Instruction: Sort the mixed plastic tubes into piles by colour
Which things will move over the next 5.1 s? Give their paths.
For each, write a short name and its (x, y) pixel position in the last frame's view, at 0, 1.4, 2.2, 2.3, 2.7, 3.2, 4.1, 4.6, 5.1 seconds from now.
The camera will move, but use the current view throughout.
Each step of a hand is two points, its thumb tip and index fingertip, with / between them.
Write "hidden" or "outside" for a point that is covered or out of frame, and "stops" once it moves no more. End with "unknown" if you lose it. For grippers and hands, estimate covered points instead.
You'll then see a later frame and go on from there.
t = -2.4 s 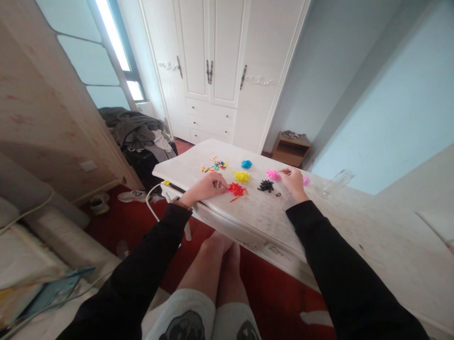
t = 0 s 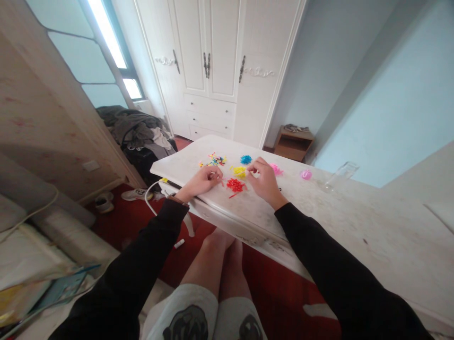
left hand: (224, 182)/(219, 183) (223, 183)/(223, 181) (213, 162)/(214, 159) (214, 164)/(215, 161) (214, 164)/(216, 160) (214, 165)/(218, 162) (209, 161)/(214, 160) (214, 162)/(217, 161) (224, 162)/(226, 165)
right hand: (248, 172)/(248, 176) (281, 168)/(282, 168) (284, 166)/(283, 166) (283, 167)/(282, 167) (282, 168)/(282, 168) (281, 167)/(280, 169) (281, 168)/(279, 169) (280, 168)/(278, 169) (244, 169)/(241, 171)

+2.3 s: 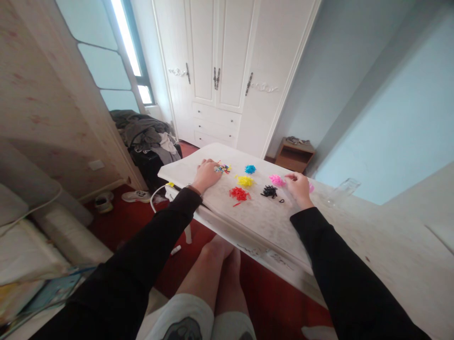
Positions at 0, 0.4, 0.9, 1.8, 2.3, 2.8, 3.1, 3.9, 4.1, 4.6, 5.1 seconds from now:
left hand: (220, 172)/(221, 169) (220, 172)/(222, 168) (220, 173)/(224, 170) (216, 169)/(220, 168) (221, 170)/(223, 169) (231, 171)/(232, 174) (230, 173)/(233, 174) stops
right hand: (287, 179)/(286, 179) (286, 180)/(285, 180) (285, 179)/(284, 180) (284, 180)/(283, 181) (283, 180)/(282, 180) (249, 179)/(247, 180) (236, 174)/(236, 175) (239, 175)/(238, 178) stops

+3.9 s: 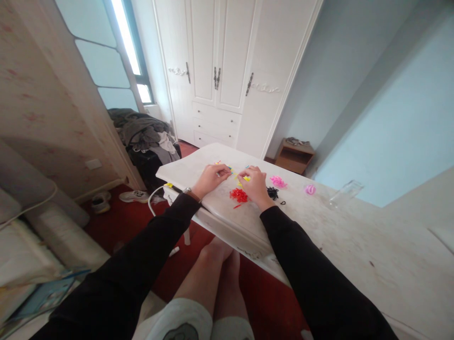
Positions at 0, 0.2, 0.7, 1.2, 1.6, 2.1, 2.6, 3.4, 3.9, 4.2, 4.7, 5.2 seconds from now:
right hand: (240, 176)/(238, 179) (239, 176)/(238, 179) (238, 177)/(237, 180) (238, 177)/(237, 181) (238, 177)/(237, 181) (242, 174)/(240, 179) (244, 174)/(242, 178) (252, 170)/(249, 174) (252, 177)/(249, 180) (250, 175)/(247, 178) (238, 178)/(236, 181) (238, 178)/(237, 180)

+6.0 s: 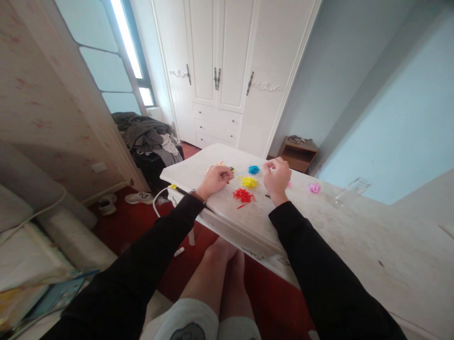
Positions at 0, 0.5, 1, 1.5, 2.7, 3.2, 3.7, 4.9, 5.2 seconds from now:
right hand: (263, 167)/(260, 171) (243, 175)/(242, 177) (244, 175)/(244, 178) (245, 176)/(244, 178) (243, 177)/(242, 173) (242, 175)/(240, 175) stops

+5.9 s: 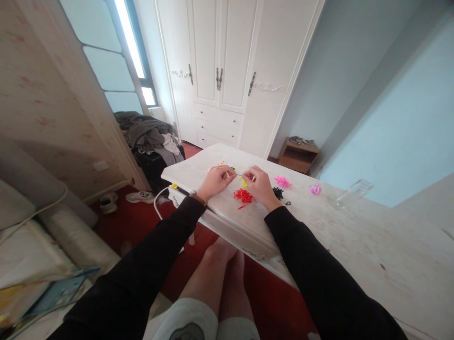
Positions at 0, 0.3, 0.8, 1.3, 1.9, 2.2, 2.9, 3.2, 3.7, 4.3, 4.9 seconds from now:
small blue plastic tube: (240, 176) (239, 176) (239, 176) (239, 176) (239, 177) (239, 177) (261, 167) (260, 165) (259, 165) (260, 169) hidden
left hand: (236, 175)/(234, 178) (236, 176)/(235, 178) (236, 176)/(235, 179) (235, 176)/(235, 179) (235, 176)/(235, 179) (235, 176)/(235, 179) (232, 173)/(232, 176) (231, 172)/(231, 174) (220, 170)/(225, 169) (230, 175)/(233, 173) (232, 170)/(234, 171)
right hand: (244, 176)/(243, 180) (243, 177)/(243, 180) (243, 177)/(242, 181) (243, 178)/(242, 181) (243, 178)/(242, 181) (243, 178)/(242, 181) (262, 168)/(260, 172) (265, 168)/(262, 171) (262, 167)/(260, 169) (261, 171)/(260, 172) (255, 177)/(253, 178)

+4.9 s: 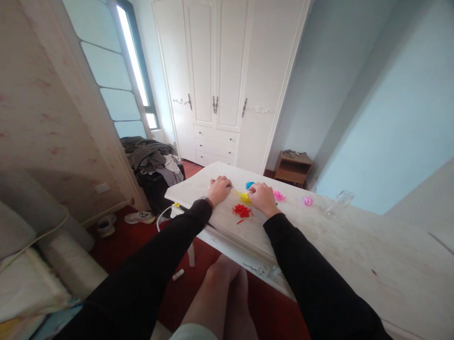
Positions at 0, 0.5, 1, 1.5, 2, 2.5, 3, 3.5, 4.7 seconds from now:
left hand: (230, 187)/(232, 188) (234, 193)/(236, 195) (229, 188)/(235, 188) (228, 192)/(236, 189) (238, 192)/(239, 193) (227, 187)/(234, 186) (226, 190)/(230, 189) (226, 187)/(230, 188) (228, 184)/(230, 184)

